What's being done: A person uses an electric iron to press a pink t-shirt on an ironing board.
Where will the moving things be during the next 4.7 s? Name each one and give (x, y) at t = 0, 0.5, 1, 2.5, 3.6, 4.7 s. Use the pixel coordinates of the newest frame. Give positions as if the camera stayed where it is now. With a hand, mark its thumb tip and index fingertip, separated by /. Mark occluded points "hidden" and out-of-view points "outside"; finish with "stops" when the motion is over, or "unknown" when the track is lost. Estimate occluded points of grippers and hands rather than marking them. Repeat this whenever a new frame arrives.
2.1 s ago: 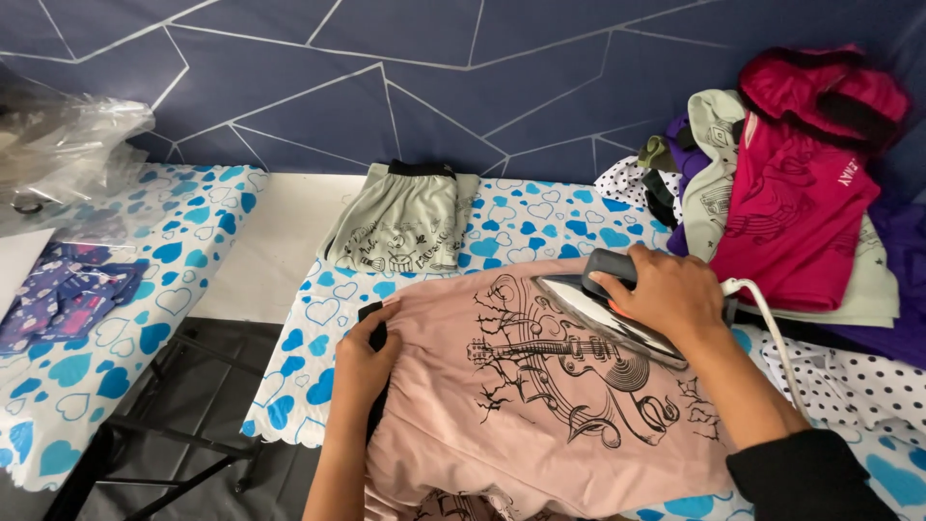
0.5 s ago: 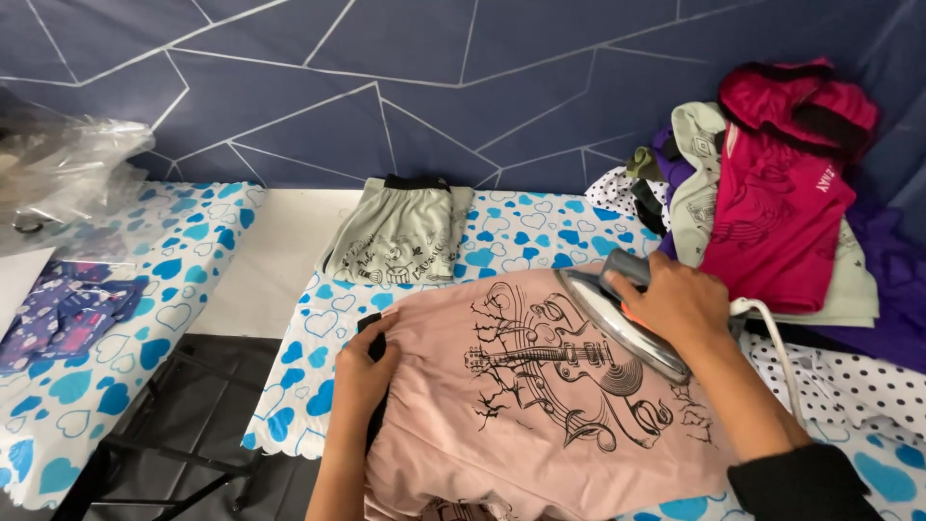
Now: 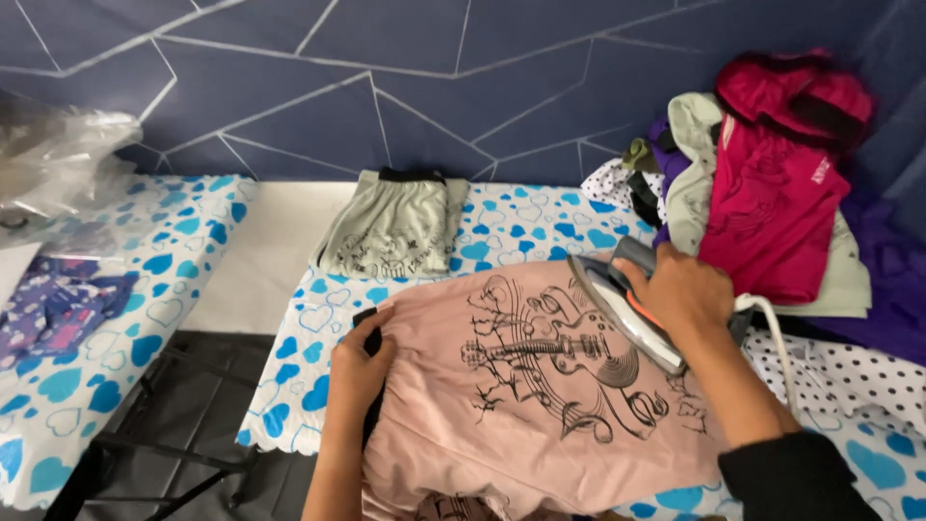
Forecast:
grey and white electric iron: (644, 304) (649, 302) (649, 305) (631, 304) (608, 301) (593, 309)
right hand: (619, 262)/(660, 267) (624, 258)/(666, 266) (621, 268)/(666, 273) (604, 273)/(646, 265) (581, 280)/(618, 254) (562, 296)/(599, 270)

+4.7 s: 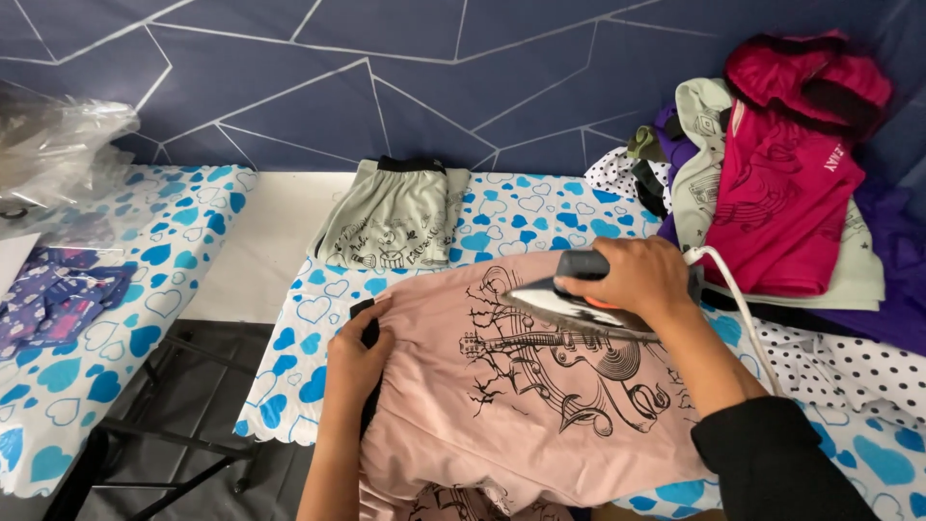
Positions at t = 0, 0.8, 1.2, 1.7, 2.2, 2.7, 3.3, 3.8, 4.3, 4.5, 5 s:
grey and white electric iron: (593, 300) (583, 298) (561, 306) (539, 305) (518, 319) (498, 316) (598, 304) (626, 381) (634, 381) (636, 403) (651, 388)
right hand: (562, 287)/(600, 260) (548, 285)/(584, 259) (525, 296)/(558, 269) (496, 291)/(536, 269) (473, 314)/(505, 283) (452, 305)/(486, 281) (558, 283)/(599, 280) (591, 380)/(620, 344) (600, 380)/(629, 337) (614, 404)/(641, 356) (620, 392)/(643, 339)

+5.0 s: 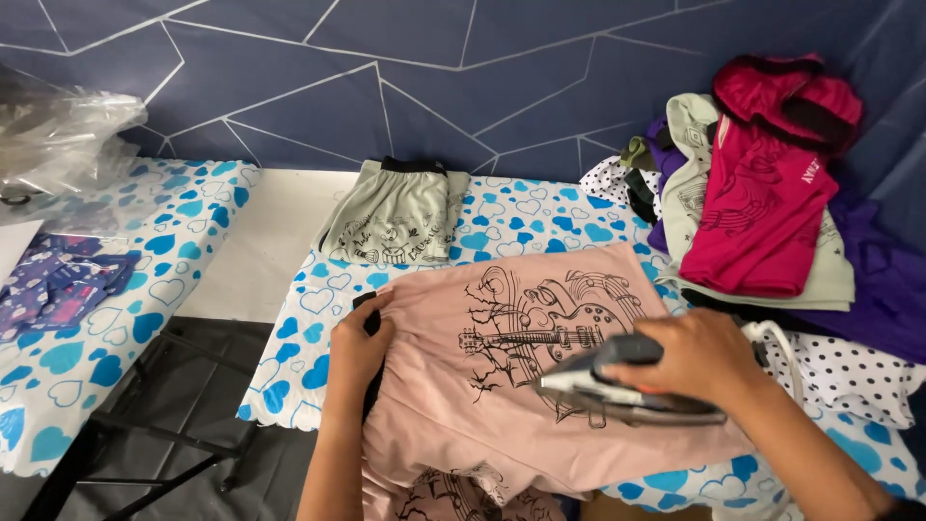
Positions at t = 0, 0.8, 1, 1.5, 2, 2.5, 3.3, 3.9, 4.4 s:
grey and white electric iron: (639, 381) (601, 356) (602, 331) (568, 320) (550, 308) (521, 317) (496, 313) (486, 309) (515, 331)
right hand: (610, 384)/(632, 335) (568, 349)/(599, 313) (564, 312)/(608, 294) (533, 302)/(573, 279) (509, 286)/(551, 270) (482, 306)/(517, 281) (457, 308)/(491, 276) (449, 298)/(483, 270) (472, 322)/(506, 298)

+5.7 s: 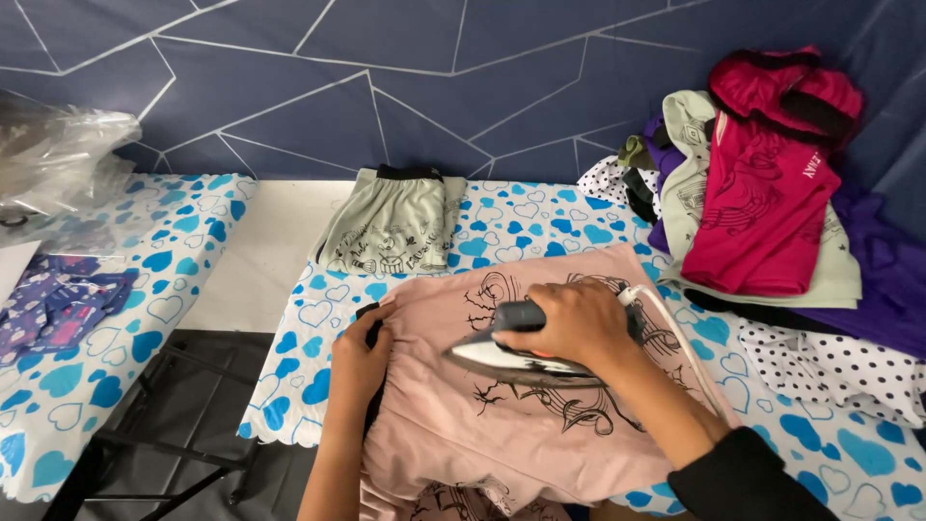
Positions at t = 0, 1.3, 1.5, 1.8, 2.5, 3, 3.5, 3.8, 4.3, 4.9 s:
grey and white electric iron: (540, 347) (506, 318) (508, 310) (515, 319) (562, 328) (596, 323) (612, 312) (619, 307) (634, 299) (630, 342)
right hand: (503, 343)/(538, 306) (462, 307)/(496, 279) (462, 297)/(497, 270) (469, 314)/(500, 280) (527, 329)/(554, 286) (567, 329)/(587, 282) (575, 291)/(602, 266) (576, 301)/(612, 267) (589, 275)/(630, 260) (592, 336)/(620, 317)

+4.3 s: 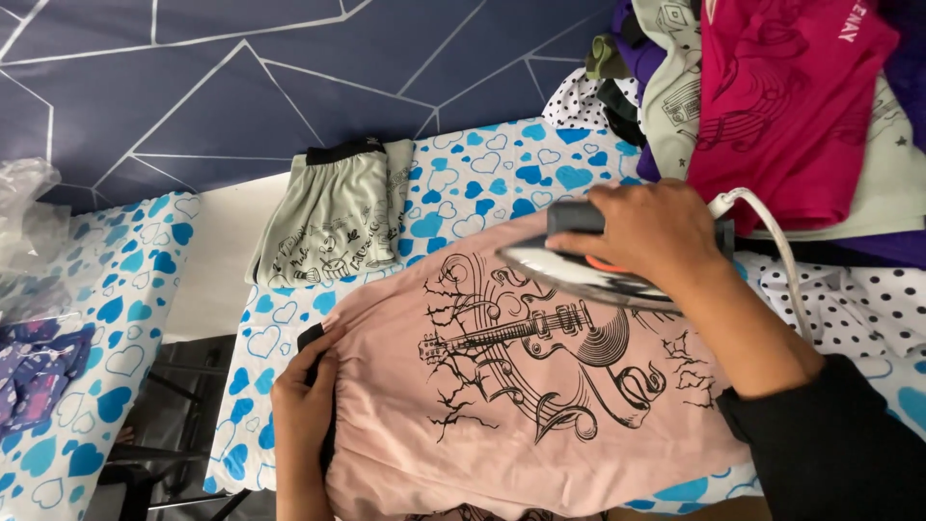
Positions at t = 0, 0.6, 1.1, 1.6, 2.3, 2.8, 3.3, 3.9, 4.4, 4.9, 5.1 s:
grey and white electric iron: (611, 260) (609, 318) (662, 390) (660, 391) (619, 360) (597, 284) (599, 262) (622, 243) (609, 245) (602, 264) (602, 255)
right hand: (548, 244)/(603, 210) (559, 320)/(598, 285) (637, 426)/(653, 350) (639, 427)/(654, 348) (586, 365)/(614, 299) (551, 273)/(591, 229) (545, 256)/(590, 206) (567, 187)/(645, 188) (554, 198)/(628, 192) (543, 246)/(602, 216) (545, 229)/(616, 216)

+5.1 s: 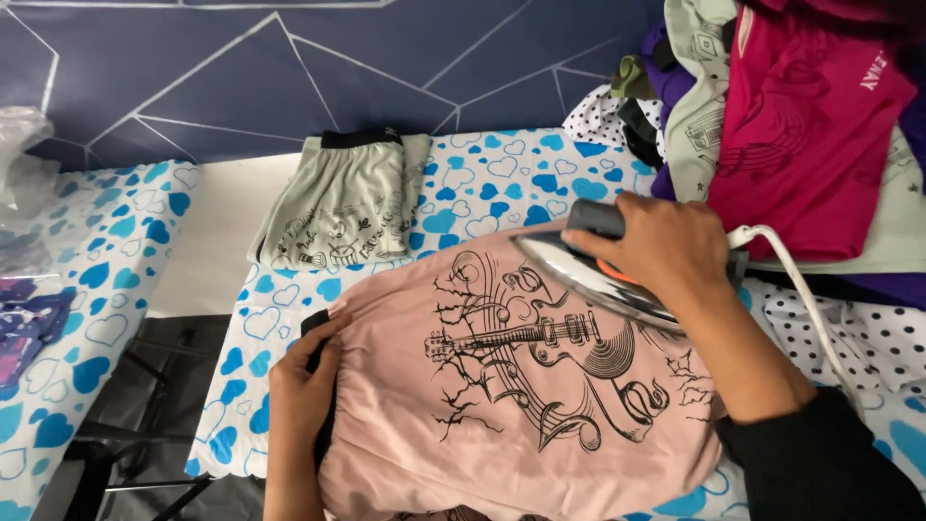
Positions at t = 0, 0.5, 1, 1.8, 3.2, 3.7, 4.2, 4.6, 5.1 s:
grey and white electric iron: (619, 269) (616, 272) (591, 321) (577, 298) (541, 304) (514, 300) (502, 309) (495, 304) (475, 324)
right hand: (566, 237)/(635, 232) (563, 249)/(628, 225) (548, 327)/(579, 278) (522, 280)/(575, 243) (484, 296)/(532, 262) (462, 290)/(509, 257) (449, 305)/(491, 268) (441, 298)/(483, 262) (430, 332)/(464, 278)

